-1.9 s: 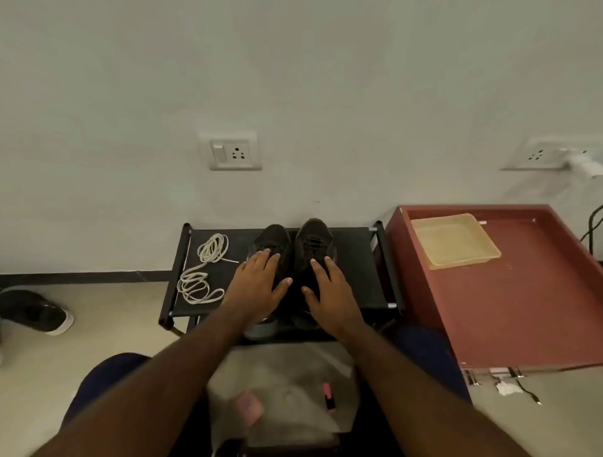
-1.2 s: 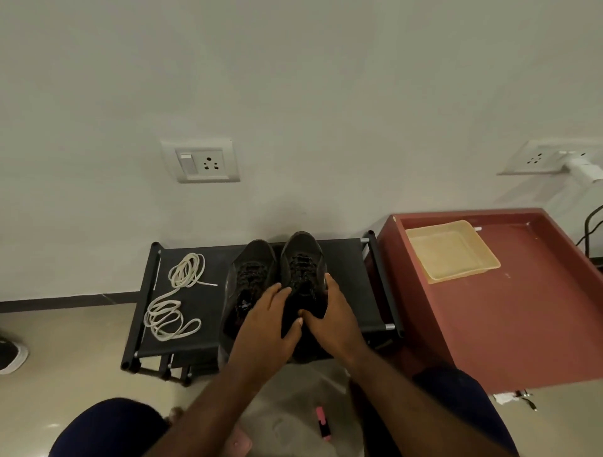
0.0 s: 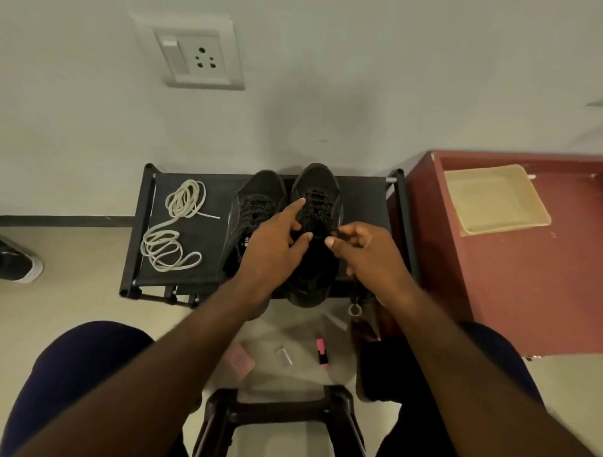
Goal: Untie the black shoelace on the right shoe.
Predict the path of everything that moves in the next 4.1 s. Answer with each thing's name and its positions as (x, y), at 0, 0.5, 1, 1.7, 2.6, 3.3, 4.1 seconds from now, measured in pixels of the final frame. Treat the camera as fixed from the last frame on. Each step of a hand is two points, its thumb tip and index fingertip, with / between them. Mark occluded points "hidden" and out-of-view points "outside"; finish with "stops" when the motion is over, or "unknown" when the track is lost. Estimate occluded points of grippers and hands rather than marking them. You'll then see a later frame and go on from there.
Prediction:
black sneaker: (315, 236) (315, 236) (315, 236) (315, 236) (315, 236) (317, 237) (329, 243)
black shoelace: (318, 217) (314, 209) (327, 204) (317, 207) (317, 210) (319, 210) (333, 210)
left hand: (311, 231)/(304, 193) (312, 210)/(310, 208) (316, 224)/(313, 221) (313, 216)/(313, 204) (275, 212)/(269, 186) (308, 236)/(302, 227) (327, 212)/(326, 211)
right hand: (328, 235)/(332, 239) (322, 218)/(316, 217) (354, 196)/(352, 197) (325, 210)/(320, 210) (358, 228)/(379, 196) (319, 246)/(335, 242) (341, 241)/(347, 241)

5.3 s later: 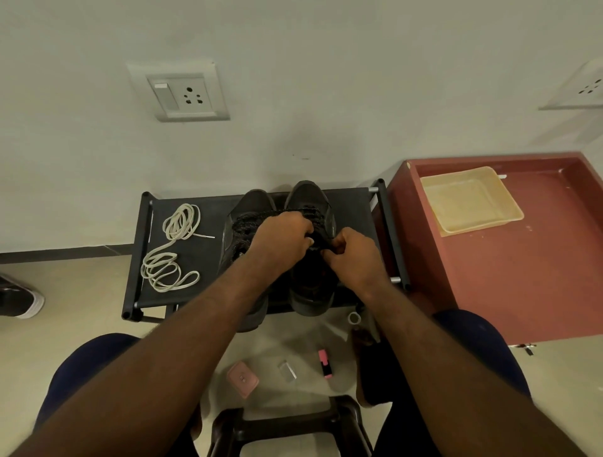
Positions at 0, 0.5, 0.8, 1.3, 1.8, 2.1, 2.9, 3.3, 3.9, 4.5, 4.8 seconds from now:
black sneaker: (312, 251) (312, 249) (314, 251) (313, 249) (316, 254) (318, 254) (319, 253) (313, 249) (310, 268) stops
black shoelace: (314, 221) (303, 220) (311, 216) (308, 219) (309, 215) (311, 212) (310, 214) (297, 216) (303, 235) (301, 234) (306, 237)
left hand: (311, 236)/(309, 228) (269, 208)/(271, 209) (314, 235)/(311, 231) (283, 218)/(288, 218) (320, 242)/(318, 225) (316, 227)/(309, 226) (312, 228)/(310, 233) (273, 198)/(252, 176) (290, 261)/(285, 264) (289, 250)/(285, 262) (293, 254)/(287, 248)
right hand: (324, 252)/(333, 250) (329, 250)/(336, 251) (326, 251)/(334, 250) (330, 249)/(336, 252) (324, 250)/(333, 250) (326, 251)/(334, 250) (325, 246)/(329, 230) (330, 244)/(329, 244) (337, 254)/(339, 255) (314, 239)/(322, 249) (331, 244)/(326, 227)

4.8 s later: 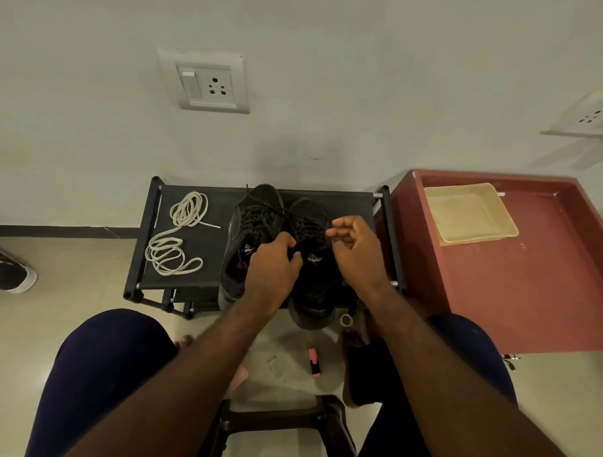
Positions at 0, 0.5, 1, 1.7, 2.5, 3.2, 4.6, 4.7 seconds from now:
left hand: (299, 249)/(292, 242) (297, 247)/(294, 241) (296, 247)/(293, 243) (297, 250)/(293, 248) (296, 249)/(294, 249) (304, 254)/(301, 240) (312, 255)/(312, 237) (314, 251)/(310, 229)
right hand: (336, 242)/(333, 225) (318, 243)/(313, 244) (338, 233)/(334, 239) (353, 221)/(351, 229) (372, 216)/(370, 212) (313, 252)/(327, 248) (328, 245)/(321, 245) (323, 242)/(318, 242)

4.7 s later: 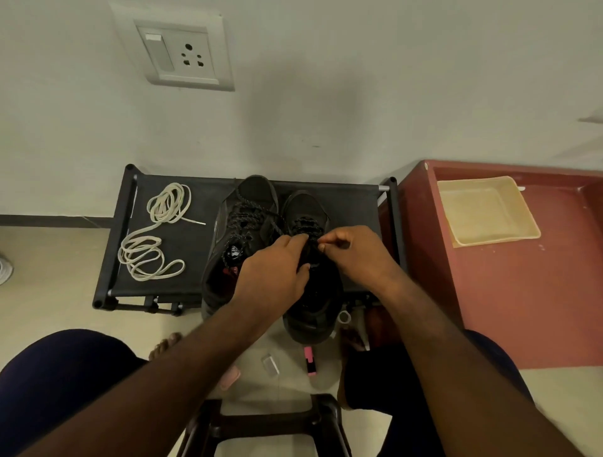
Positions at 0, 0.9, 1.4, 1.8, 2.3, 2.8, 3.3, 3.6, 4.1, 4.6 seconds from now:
left hand: (311, 258)/(307, 232) (301, 260)/(308, 248) (299, 247)/(296, 252) (296, 249)/(297, 248) (298, 248)/(297, 256) (292, 246)/(296, 250) (290, 245)/(297, 248) (287, 246)/(292, 244) (286, 245)/(289, 240) (289, 246)/(296, 247)
right hand: (321, 246)/(316, 246) (337, 226)/(335, 229) (308, 255)/(306, 246) (356, 209)/(355, 211) (305, 250)/(303, 246) (331, 214)/(331, 220) (299, 247)/(308, 245) (300, 257)/(302, 257) (334, 211)/(344, 220) (301, 253)/(305, 258)

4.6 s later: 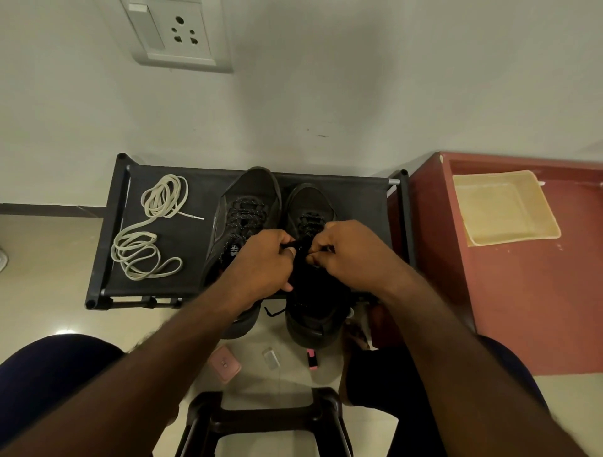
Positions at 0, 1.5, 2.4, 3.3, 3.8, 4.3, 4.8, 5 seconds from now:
black sneaker: (312, 269) (320, 278) (317, 271) (317, 277) stops
black shoelace: (310, 228) (327, 238) (317, 234) (330, 236) (320, 231) (326, 237) (324, 245) (325, 246)
left hand: (293, 247)/(301, 247) (323, 242)/(333, 230) (294, 218)/(303, 219) (319, 246)/(338, 234) (298, 220)/(318, 185) (318, 219)/(325, 216) (321, 241)/(321, 247) (316, 237)/(318, 238)
right hand: (306, 255)/(310, 260) (327, 276)/(340, 264) (334, 276)/(335, 275) (334, 268)/(338, 268) (334, 271)/(336, 266) (334, 269)/(330, 261) (334, 270)/(327, 256) (334, 270)/(324, 254)

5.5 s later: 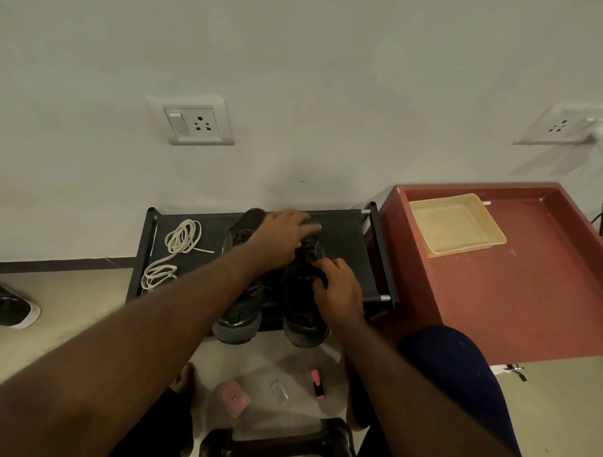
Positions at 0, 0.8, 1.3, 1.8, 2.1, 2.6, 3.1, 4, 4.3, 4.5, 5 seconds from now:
black sneaker: (302, 283) (303, 283) (306, 289) (306, 289) (302, 302) stops
black shoelace: (305, 248) (294, 239) (300, 250) (300, 250) (300, 250) (301, 286) (303, 285) (299, 274) stops
left hand: (296, 242)/(315, 225) (275, 198)/(277, 202) (310, 270)/(293, 260) (284, 279)/(280, 287) (283, 314)/(284, 298) (291, 327)/(287, 301) (300, 326)/(294, 298) (305, 291)/(287, 279) (301, 287)/(284, 280) (301, 282)/(285, 275) (286, 279)/(280, 283)
right hand: (317, 279)/(312, 271) (318, 280)/(312, 271) (318, 270)/(319, 271) (338, 278)/(340, 282) (317, 317)/(319, 309) (316, 299)/(322, 297) (322, 289)/(322, 294) (314, 300)/(315, 286) (319, 297)/(318, 294) (317, 301)/(312, 290) (315, 298)/(313, 291)

